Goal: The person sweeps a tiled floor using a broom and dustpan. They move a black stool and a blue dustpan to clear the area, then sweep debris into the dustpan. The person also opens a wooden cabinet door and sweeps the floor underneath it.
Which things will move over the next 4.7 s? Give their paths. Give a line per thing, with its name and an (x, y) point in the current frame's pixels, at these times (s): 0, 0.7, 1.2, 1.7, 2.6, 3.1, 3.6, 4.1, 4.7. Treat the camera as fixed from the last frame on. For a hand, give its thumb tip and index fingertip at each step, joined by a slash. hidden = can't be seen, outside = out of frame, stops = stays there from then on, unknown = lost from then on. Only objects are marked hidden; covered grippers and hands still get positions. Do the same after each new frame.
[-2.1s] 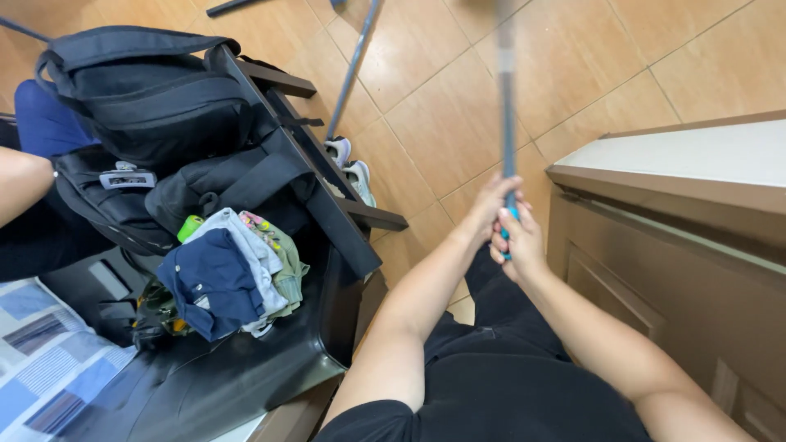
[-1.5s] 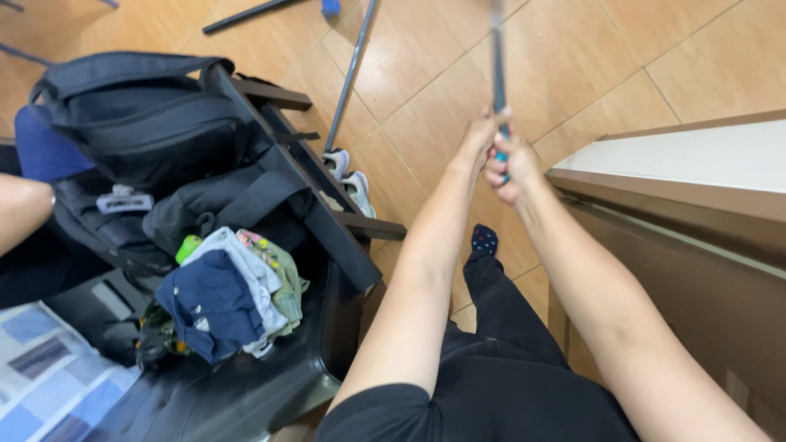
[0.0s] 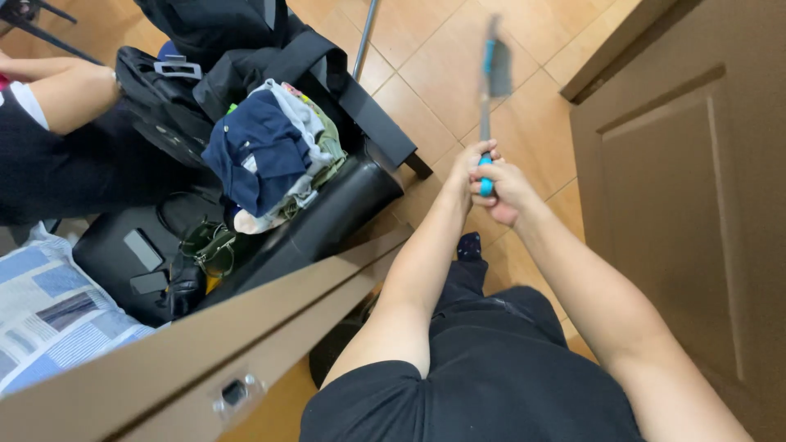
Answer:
gray and teal broom: (485, 117) (532, 272) (514, 339) (456, 312) outside outside outside outside outside
left hand: (499, 141)/(495, 149) (520, 294)/(515, 291) (510, 396)/(501, 368) (481, 350)/(474, 343) (533, 437)/outside outside outside outside outside
right hand: (476, 170)/(483, 166) (495, 358)/(505, 350) outside/(489, 436) (466, 408)/(473, 389) outside outside outside outside outside

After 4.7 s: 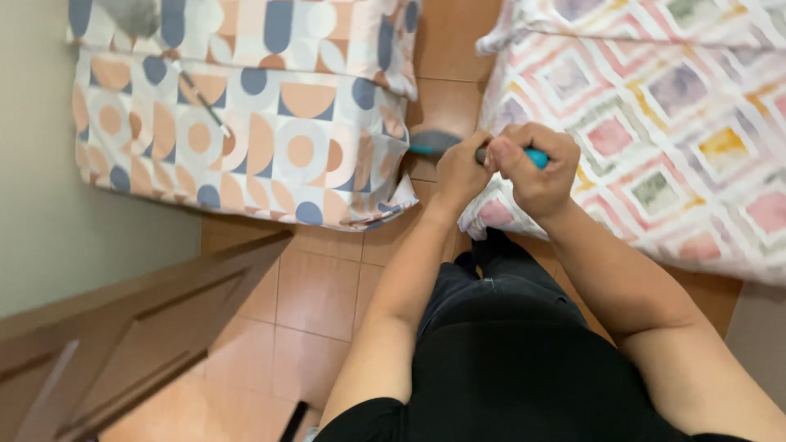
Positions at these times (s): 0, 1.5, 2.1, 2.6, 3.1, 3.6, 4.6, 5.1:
gray and teal broom: (473, 153) (449, 214) (410, 373) (454, 365) (412, 419) (390, 368) (378, 408) (379, 359)
left hand: (502, 152)/(495, 146) (444, 239)/(435, 246) (441, 326)/(435, 337) (470, 331)/(463, 328) (447, 349)/(435, 358) (431, 326)/(414, 324) (415, 364)/(407, 383) (407, 324)/(394, 335)
right hand: (497, 148)/(501, 164) (468, 285)/(481, 273) (459, 403)/(476, 397) (478, 428)/(484, 420) (488, 428)/(491, 423) (443, 393)/(430, 383) (415, 433)/(422, 430) (397, 377)/(404, 369)

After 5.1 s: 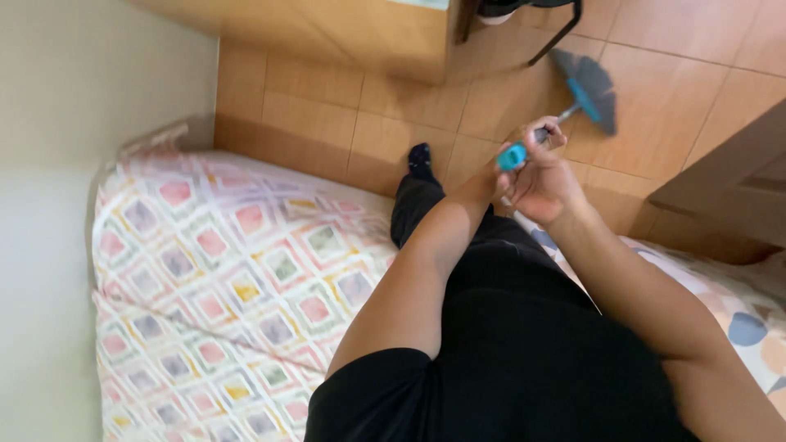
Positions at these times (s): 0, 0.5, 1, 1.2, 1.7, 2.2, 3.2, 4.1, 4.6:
gray and teal broom: (555, 123) (387, 188) (249, 148) (312, 147) (416, 189) (555, 191) (720, 91) (708, 23) (702, 18)
left hand: (511, 139)/(531, 127) (413, 181)/(409, 170) (307, 156)/(281, 140) (369, 169)/(353, 148) (473, 204)/(459, 192) (567, 205)/(577, 193) (673, 148)/(688, 128) (649, 101)/(654, 89) (662, 61)/(662, 66)
right hand: (530, 135)/(517, 145) (353, 281)/(364, 223) (298, 192)/(283, 171) (356, 196)/(344, 181) (468, 266)/(479, 253) (598, 244)/(608, 243) (669, 216)/(674, 193) (614, 130)/(624, 107) (657, 90)/(674, 55)

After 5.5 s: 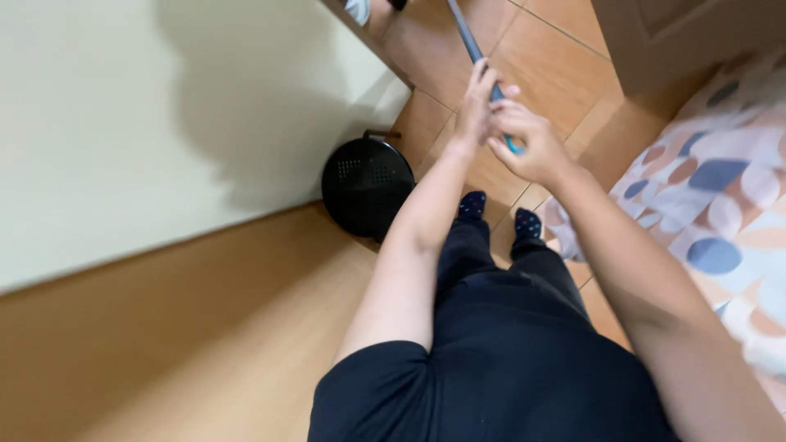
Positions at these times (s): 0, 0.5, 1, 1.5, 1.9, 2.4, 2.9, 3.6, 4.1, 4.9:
gray and teal broom: (468, 39) (547, 94) (685, 202) (614, 58) (671, 156) (630, 69) (599, 123) (654, 186) outside (722, 217)
brown wooden door: (682, 34) (682, 34) (682, 34) (682, 34) (682, 34) (682, 34) (682, 34) (682, 34) outside outside
left hand: (502, 81)/(501, 86) (563, 151)/(561, 144) (670, 267)/(665, 249) (606, 140)/(610, 127) (674, 218)/(683, 204) (647, 157)/(653, 144) (594, 186)/(616, 146) (722, 153)/(749, 132) outside outside
right hand: (490, 148)/(493, 145) (558, 177)/(562, 173) (681, 285)/(687, 292) (628, 174)/(631, 175) (727, 255)/(758, 217) (695, 204)/(712, 166) (612, 192)/(611, 192) (669, 229)/(650, 220) (774, 288)/(765, 277) (683, 321)/(706, 270)

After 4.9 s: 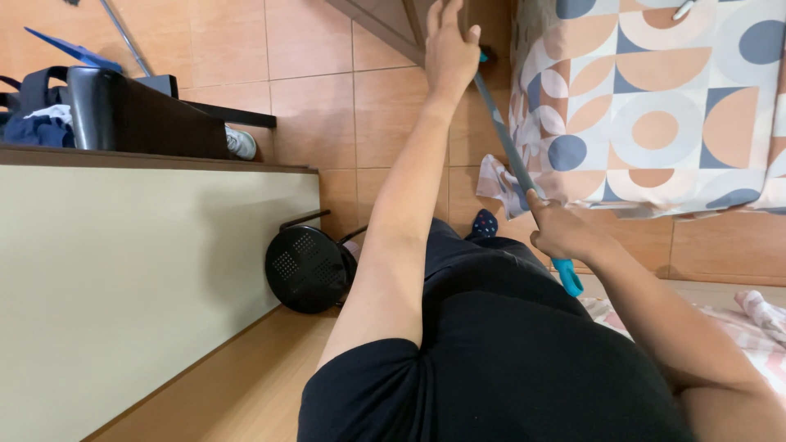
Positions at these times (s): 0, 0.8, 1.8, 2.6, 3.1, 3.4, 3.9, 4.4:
gray and teal broom: (508, 145) (477, 106) (448, 34) (354, 30) (396, 123) (435, 114) (437, 162) (416, 159)
brown wooden door: (399, 27) (367, 62) (236, 86) (152, 137) (284, 100) (327, 98) (388, 82) outside
left hand: (475, 26)/outside (369, 38)/(313, 48) (262, 96)/(224, 125) (247, 121)/(221, 151) (249, 106)/(214, 130) (286, 97)/(250, 109) (413, 148)/(415, 119) (450, 164)/(454, 152)
right hand: (543, 235)/(535, 186) (528, 191)/(522, 150) (443, 96)/(457, 75) (372, 90)/(381, 84) (441, 175)/(444, 160) (486, 178)/(482, 151) (448, 183)/(457, 181) (405, 176)/(391, 149)

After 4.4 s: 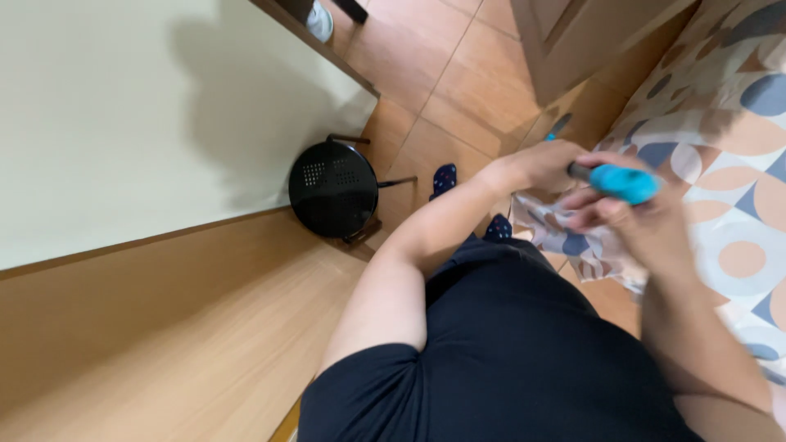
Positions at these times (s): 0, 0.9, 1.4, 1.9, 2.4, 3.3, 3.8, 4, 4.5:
gray and teal broom: (577, 169) (443, 4) outside (420, 16) (492, 108) (768, 229) outside (754, 202) (582, 259)
left hand: (581, 186)/(592, 176) (455, 26)/(457, 30) (455, 61)/(457, 59) (435, 89)/(429, 44) (532, 145)/(532, 152) outside outside (754, 186)/(736, 205) (613, 227)/(601, 245)
right hand: (613, 197)/(596, 155) outside (468, 60)/(459, 66) (449, 91)/(452, 73) (522, 205)/(517, 179) outside outside (761, 386)/(755, 382) (557, 424)/(563, 424)

